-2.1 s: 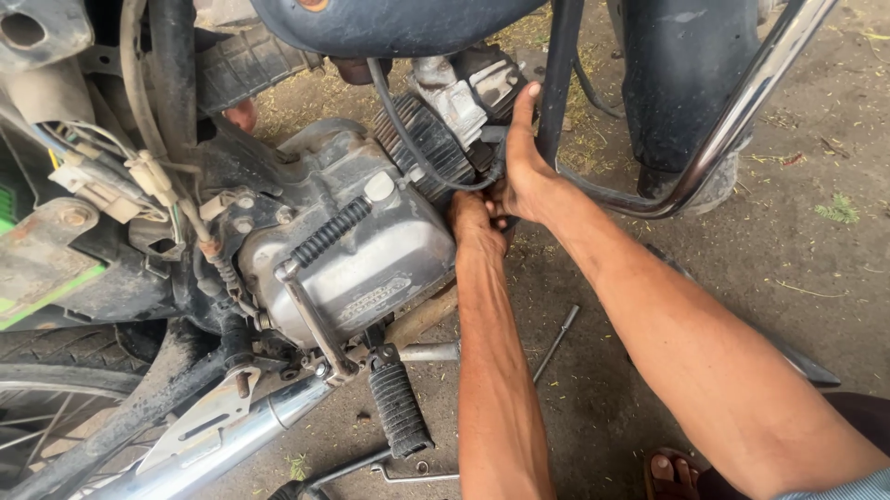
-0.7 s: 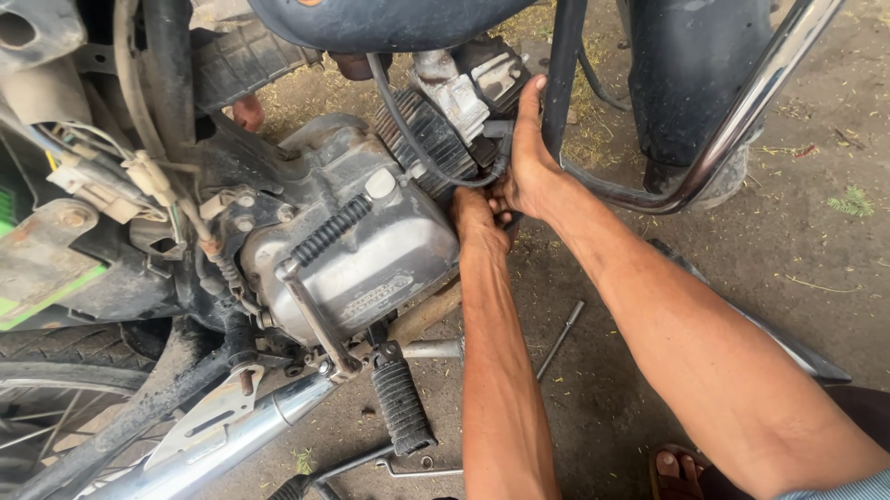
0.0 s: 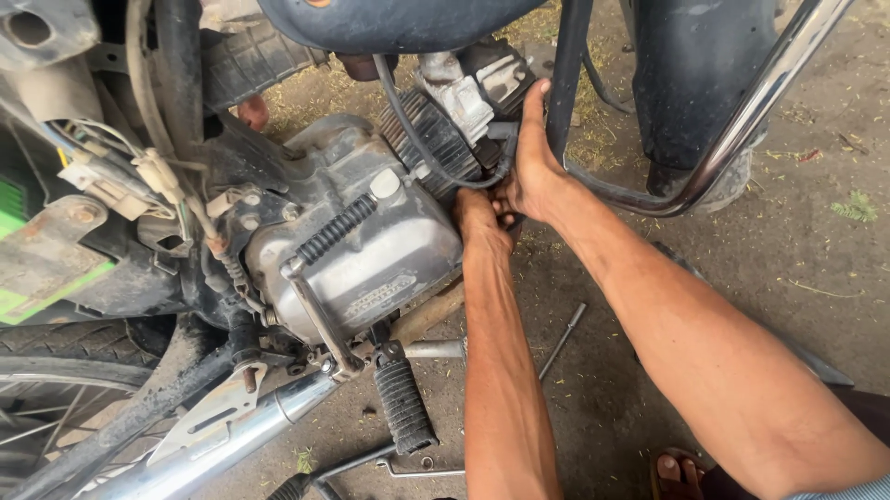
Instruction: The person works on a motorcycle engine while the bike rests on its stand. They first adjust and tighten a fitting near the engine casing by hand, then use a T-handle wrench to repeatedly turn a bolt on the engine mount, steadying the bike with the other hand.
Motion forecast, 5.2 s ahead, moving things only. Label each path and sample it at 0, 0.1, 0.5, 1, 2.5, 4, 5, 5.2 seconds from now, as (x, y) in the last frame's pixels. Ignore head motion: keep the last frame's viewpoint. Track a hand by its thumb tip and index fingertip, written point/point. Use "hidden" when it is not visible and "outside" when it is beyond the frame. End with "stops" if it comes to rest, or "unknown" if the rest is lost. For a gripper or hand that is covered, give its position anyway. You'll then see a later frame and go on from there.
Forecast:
left hand: (473, 184)/(497, 182) (475, 184)/(496, 179) (474, 179)/(493, 185) (471, 169)/(494, 180) (470, 165)/(496, 180) (468, 149)/(495, 163) (478, 163)/(503, 174) (495, 165)/(507, 175)
right hand: (548, 83)/(469, 134) (546, 87)/(469, 141) (541, 88)/(475, 149) (540, 95)/(484, 143) (543, 89)/(488, 130) (531, 125)/(488, 171) (546, 101)/(511, 140) (549, 180)/(537, 163)

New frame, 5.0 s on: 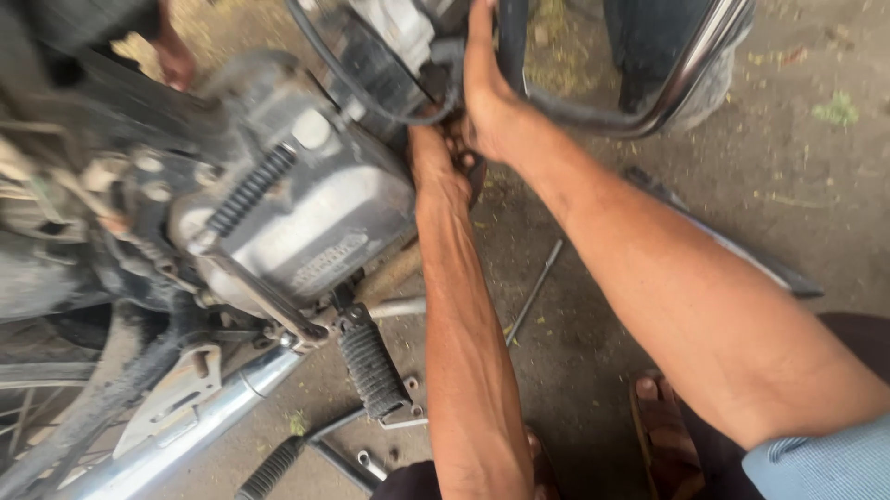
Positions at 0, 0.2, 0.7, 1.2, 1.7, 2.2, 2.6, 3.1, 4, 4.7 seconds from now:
metal T-handle socket wrench: (530, 301) (530, 301) (502, 360) (507, 280) (524, 225) (554, 168) (518, 162) (483, 235) (491, 251) (471, 253)
left hand: (424, 97)/(455, 108) (441, 97)/(458, 108) (606, 281)/(590, 253) (505, 262)/(504, 276) (514, 238)/(504, 227) (518, 236)/(510, 232) (484, 251)/(478, 250) (480, 251)/(473, 251) (500, 248)/(499, 238) (493, 258)/(494, 258)
right hand: (492, 6)/(461, 65) (502, 110)/(492, 90) (502, 332)/(520, 345) (503, 285)/(507, 274) (520, 210)/(523, 206) (539, 153)/(533, 147) (533, 168)/(505, 145) (475, 214)/(464, 205) (476, 241)/(469, 228) (460, 231)/(456, 229)

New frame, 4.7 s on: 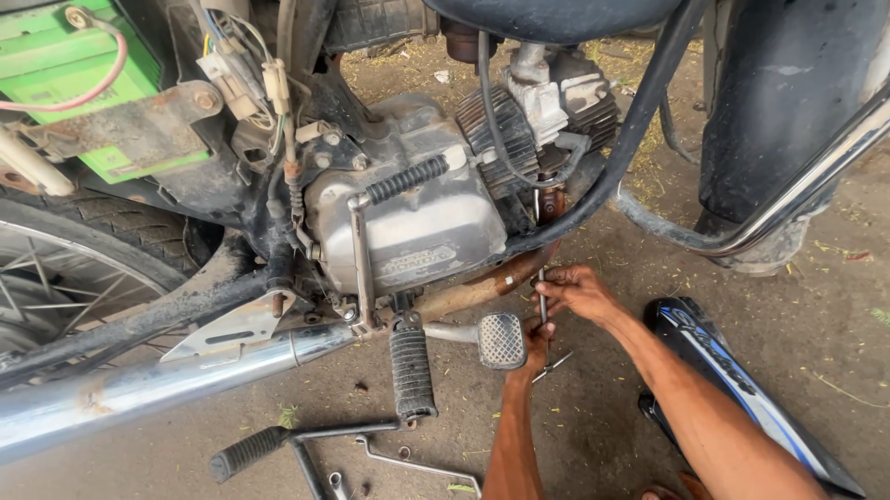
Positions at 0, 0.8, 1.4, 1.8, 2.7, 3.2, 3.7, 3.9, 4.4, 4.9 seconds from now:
metal T-handle socket wrench: (542, 308) (550, 310) (561, 313) (534, 308) (571, 313) (562, 305) (563, 310) (562, 311) (564, 309) (556, 299)
left hand: (551, 324)/(551, 325) (561, 319)/(555, 323) (575, 326)/(571, 325) (547, 318)/(545, 321) (580, 320)/(575, 314) (577, 315)/(568, 310) (579, 312)/(573, 304) (577, 312)/(574, 306) (577, 308)/(570, 299) (578, 304)/(570, 298)
right hand: (540, 286)/(535, 285) (562, 373)/(554, 370) (578, 370)/(560, 378) (538, 380)/(525, 383) (593, 369)/(597, 337) (585, 340)/(565, 358) (570, 368)/(558, 363) (580, 362)/(559, 371) (578, 347)/(563, 351) (572, 350)/(561, 350)

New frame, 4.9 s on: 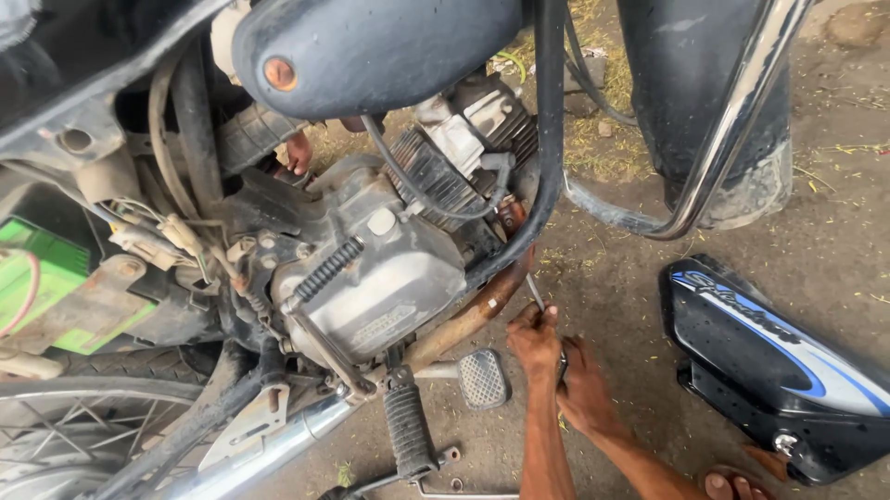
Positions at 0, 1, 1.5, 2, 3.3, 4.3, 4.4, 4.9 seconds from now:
left hand: (554, 310)/(546, 305) (565, 365)/(560, 345) (548, 370)/(552, 362) unknown
right hand: (575, 350)/(568, 350) (545, 353)/(557, 335) (540, 362)/(552, 351) (555, 343)/(546, 349) (573, 346)/(561, 366) (573, 348)/(568, 370) (574, 346)/(567, 367) (567, 355)/(558, 373)

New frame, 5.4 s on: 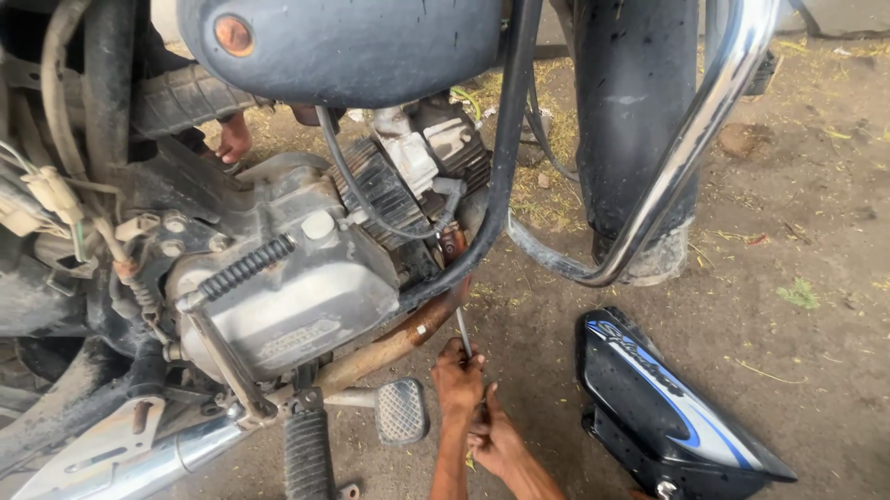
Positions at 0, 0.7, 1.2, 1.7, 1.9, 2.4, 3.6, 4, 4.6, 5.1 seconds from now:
metal T-handle socket wrench: (464, 337) (470, 336) (465, 335) (468, 335) (470, 335) (464, 335) (492, 337) (497, 323) (489, 321) (492, 318)
left hand: (479, 356)/(475, 353) (483, 354)/(478, 344) (477, 352)/(470, 345) (480, 352)/(474, 341) (481, 352)/(477, 343) (474, 350)/(471, 345) (504, 375)/(501, 366) (510, 357)/(511, 346) (504, 360)/(507, 348) (512, 362)/(508, 353)
right hand: (489, 389)/(476, 408) (493, 390)/(483, 408) (485, 393)/(475, 404) (479, 405)/(483, 402) (495, 400)/(487, 417) (487, 398)/(476, 413) (517, 429)/(516, 432) (540, 409)/(535, 416) (524, 397)/(517, 415) (531, 406)/(522, 412)

